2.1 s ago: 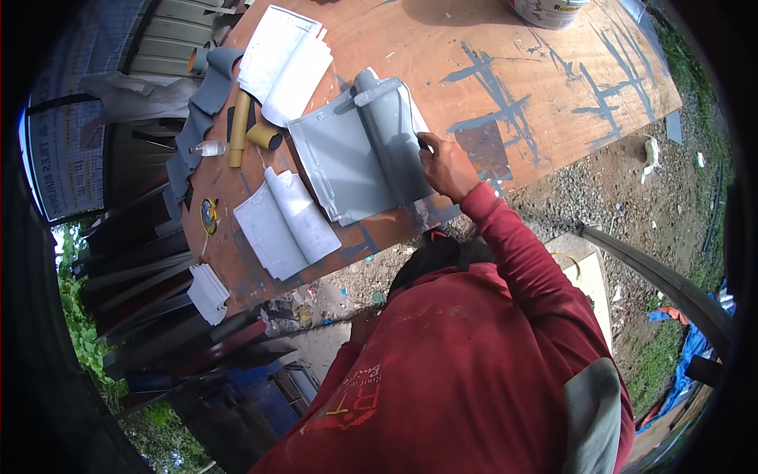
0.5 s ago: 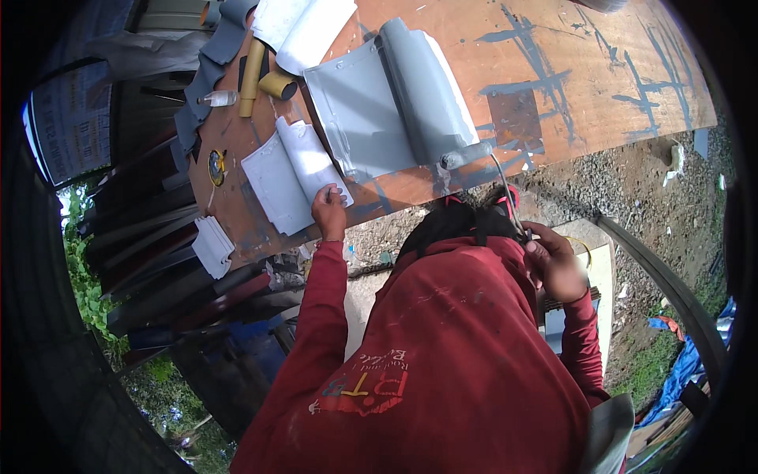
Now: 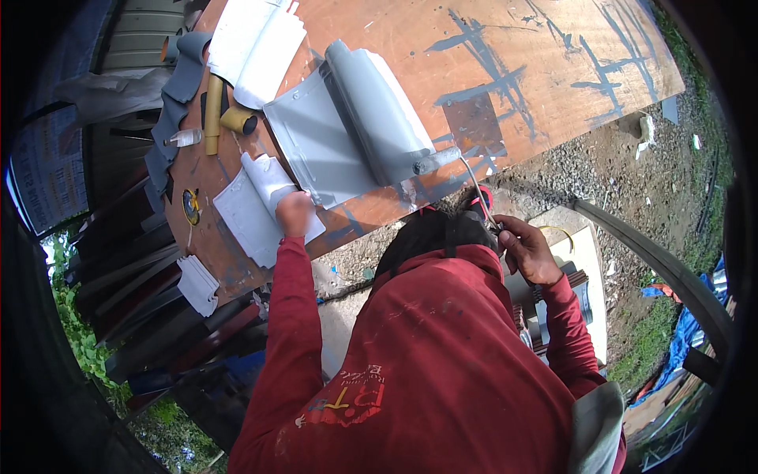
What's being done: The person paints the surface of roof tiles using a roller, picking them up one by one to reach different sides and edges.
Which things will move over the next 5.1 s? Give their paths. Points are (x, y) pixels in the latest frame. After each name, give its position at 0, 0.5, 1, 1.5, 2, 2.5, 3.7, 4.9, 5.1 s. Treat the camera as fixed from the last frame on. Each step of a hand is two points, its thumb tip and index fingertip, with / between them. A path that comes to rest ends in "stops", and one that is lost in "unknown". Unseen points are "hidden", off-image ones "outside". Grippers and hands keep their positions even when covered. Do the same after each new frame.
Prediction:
small paint roller: (465, 165) (404, 51) (398, 55) (441, 126) (465, 178) (456, 135) (331, 161) (348, 74) (316, 92)
grey painted roof tile: (347, 128) (347, 128) (347, 128) (347, 128) (347, 128) (347, 128) (362, 120) (355, 121) (361, 120)
left hand: (307, 193)/(306, 194) (313, 190)/(313, 192) (314, 189)/(313, 191) (315, 188)/(314, 192) (310, 189)/(308, 191) (311, 186)/(310, 190) (329, 184)/(331, 187) (331, 186)/(337, 191) (334, 185)/(343, 192)
right hand: (503, 233)/(492, 222) (430, 100)/(426, 96) (420, 105)/(416, 102) (477, 186)/(466, 177) (493, 239)/(483, 230) (496, 200)/(491, 186) (384, 155)/(383, 155) (381, 55)/(388, 54) (352, 75)/(356, 71)

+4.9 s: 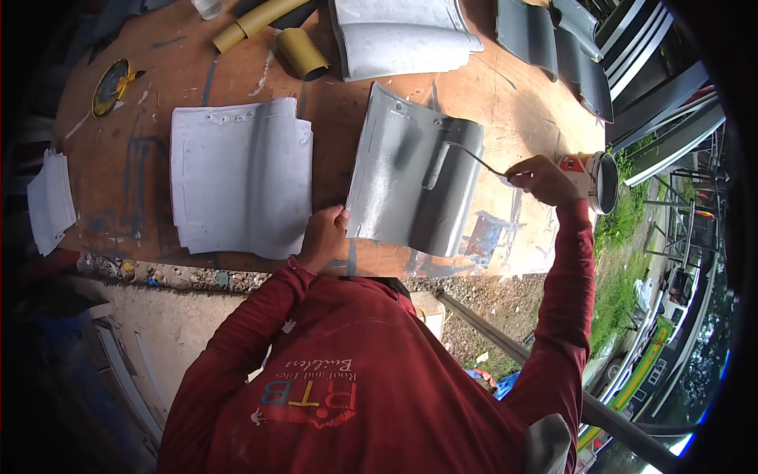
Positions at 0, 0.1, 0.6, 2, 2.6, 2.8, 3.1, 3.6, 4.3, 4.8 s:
small paint roller: (464, 149) (420, 126) (463, 118) (481, 243) (490, 267) (508, 244) (471, 272) (481, 249) (520, 247) (491, 247)
grey painted roof tile: (413, 173) (414, 174) (412, 172) (413, 174) (405, 171) (419, 177) (438, 185) (447, 180) (453, 173) (458, 177)
left hand: (348, 211)/(343, 217) (345, 211)/(342, 220) (345, 208)/(341, 225) (338, 186)/(355, 205) (332, 184)/(333, 195) (355, 188)/(354, 196) (394, 172)/(381, 181) (413, 129)/(399, 160) (429, 114)/(396, 134) (430, 103)/(394, 124)
right hand: (514, 180)/(510, 177) (475, 159)/(470, 154) (504, 141)/(500, 138) (512, 279)/(509, 271) (507, 299)/(504, 293) (500, 311)/(500, 299) (470, 334)/(475, 323) (496, 296)/(498, 287) (522, 291)/(523, 281) (481, 295)/(482, 285)

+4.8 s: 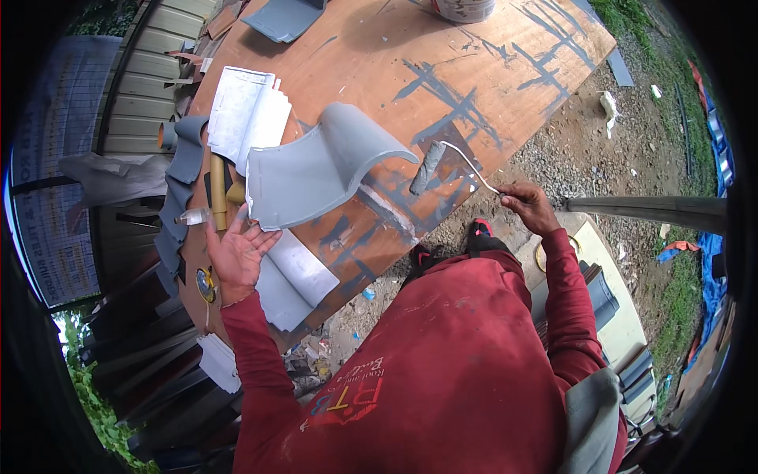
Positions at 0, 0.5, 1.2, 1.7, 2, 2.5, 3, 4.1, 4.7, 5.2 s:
small paint roller: (458, 150) (370, 151) (312, 190) (413, 142) (400, 183) (443, 150) (389, 118) (407, 171) (331, 178) (401, 94)
grey painted roof tile: (322, 168) (310, 165) (322, 183) (333, 190) (344, 183) stops
left hand: (207, 217)/(251, 206) (210, 219)/(256, 197) (261, 246)/(283, 248) (297, 255)/(317, 259) (311, 255)/(329, 259) (324, 277)/(338, 270) (347, 296)/(354, 291) (405, 329)/(407, 328) (391, 332)/(394, 331) (412, 338)/(414, 337)
right hand: (503, 200)/(497, 189) (447, 180)/(436, 169) (372, 167)/(365, 166) (466, 118)/(458, 116) (458, 164)/(451, 159) (499, 137)/(490, 134) (465, 139)/(452, 135) (460, 213)/(455, 203) (366, 157)/(363, 158) (434, 65)/(427, 69)

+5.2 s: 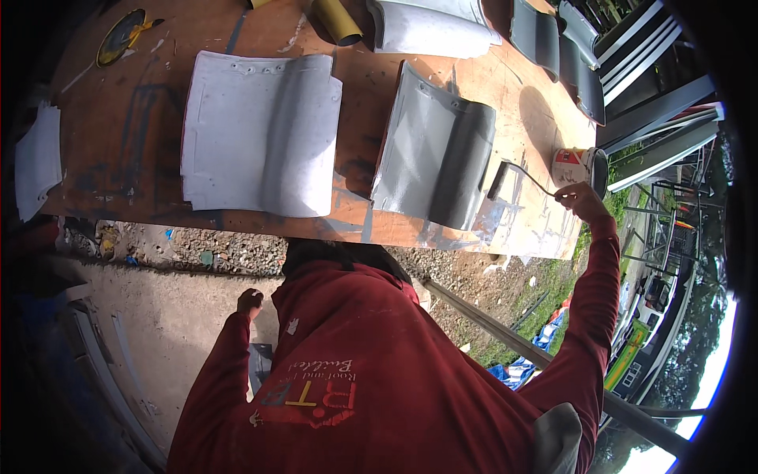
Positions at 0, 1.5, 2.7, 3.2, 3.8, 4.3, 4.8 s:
small paint roller: (522, 171) (591, 205) (296, 219) (263, 190) (273, 175) (354, 180) (341, 197)
white curved roof tile: (261, 135) (261, 135) (258, 134) (264, 123) (257, 119) (244, 114) (246, 109)
left hand: (263, 293)/(264, 292) (287, 256)/(288, 260) (195, 137)/(202, 155) (198, 96)/(200, 120) (190, 86)/(191, 107) (183, 70)/(182, 88) (190, 65)/(178, 92)
right hand: (560, 199)/(553, 192) (568, 229)/(565, 216) (348, 288)/(341, 268) (335, 249)/(326, 230) (358, 230)/(349, 213) (369, 268)/(369, 250) (334, 283)/(338, 266)

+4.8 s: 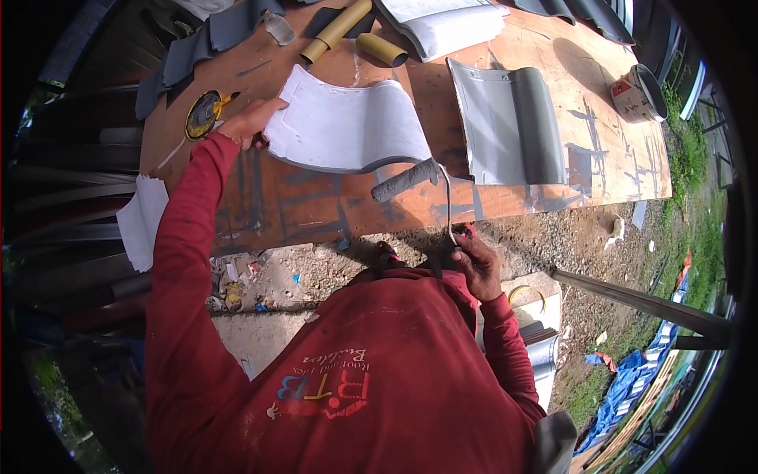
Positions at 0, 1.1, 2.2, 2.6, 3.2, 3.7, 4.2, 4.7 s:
small paint roller: (445, 178) (460, 176) (273, 182) (289, 183) (147, 186) (199, 201) (175, 195) (187, 198)
white curved roof tile: (346, 122) (356, 152) stops
white curved roof tile: (142, 220) (142, 220) (148, 211) (162, 200) (185, 185) (173, 184) stops
left hand: (287, 101)/(283, 124) (195, 198)/(195, 198) (127, 236)/(132, 225) (128, 202)/(135, 195) (158, 148)/(163, 145) (151, 148)/(156, 148) stops
right hand: (457, 257)/(458, 242) (449, 248)/(452, 233) (276, 247)/(283, 234) (288, 256)/(294, 243) (184, 249)/(179, 235) (224, 266)/(218, 250) (211, 250)/(199, 234) (224, 245)/(212, 231)

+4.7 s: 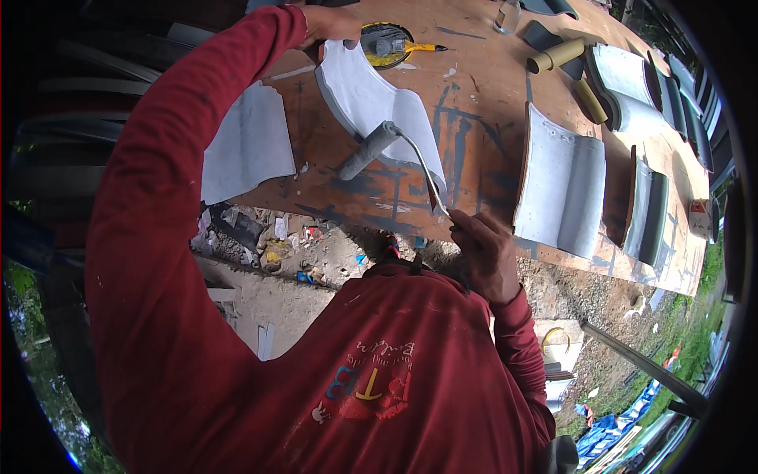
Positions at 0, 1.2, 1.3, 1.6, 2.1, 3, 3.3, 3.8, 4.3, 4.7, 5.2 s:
small paint roller: (413, 146) (461, 215) (461, 220) (461, 213) (560, 232) (556, 224) (522, 199) (357, 161) (306, 75) (245, 35) (280, 70)
white curved roof tile: (379, 109) (356, 110) (354, 110) (352, 114) (351, 150) (418, 134) stops
white curved roof tile: (248, 145) (248, 145) (248, 145) (248, 145) (248, 145) (233, 142) (233, 145) (192, 138) (193, 91) (171, 82) (179, 78)
left hand: (356, 44)/(355, 45) (319, 57)/(326, 54) (320, 57)/(325, 56) (310, 65)/(321, 61) (294, 147)/(296, 125) (205, 177)/(192, 180) (205, 186)/(200, 192) (202, 115)/(193, 120) (227, 23)/(221, 30) (224, 20)/(228, 22) (226, 16)/(231, 20)
right hand: (462, 235)/(456, 212) (464, 277)/(466, 258) (466, 283)/(469, 263) (467, 282)/(470, 262) (520, 288)/(524, 274) (512, 286)/(515, 272) (497, 273)/(499, 257) (411, 233)/(403, 215) (311, 164)/(315, 146) (251, 113)/(257, 97) (298, 132)/(293, 117)

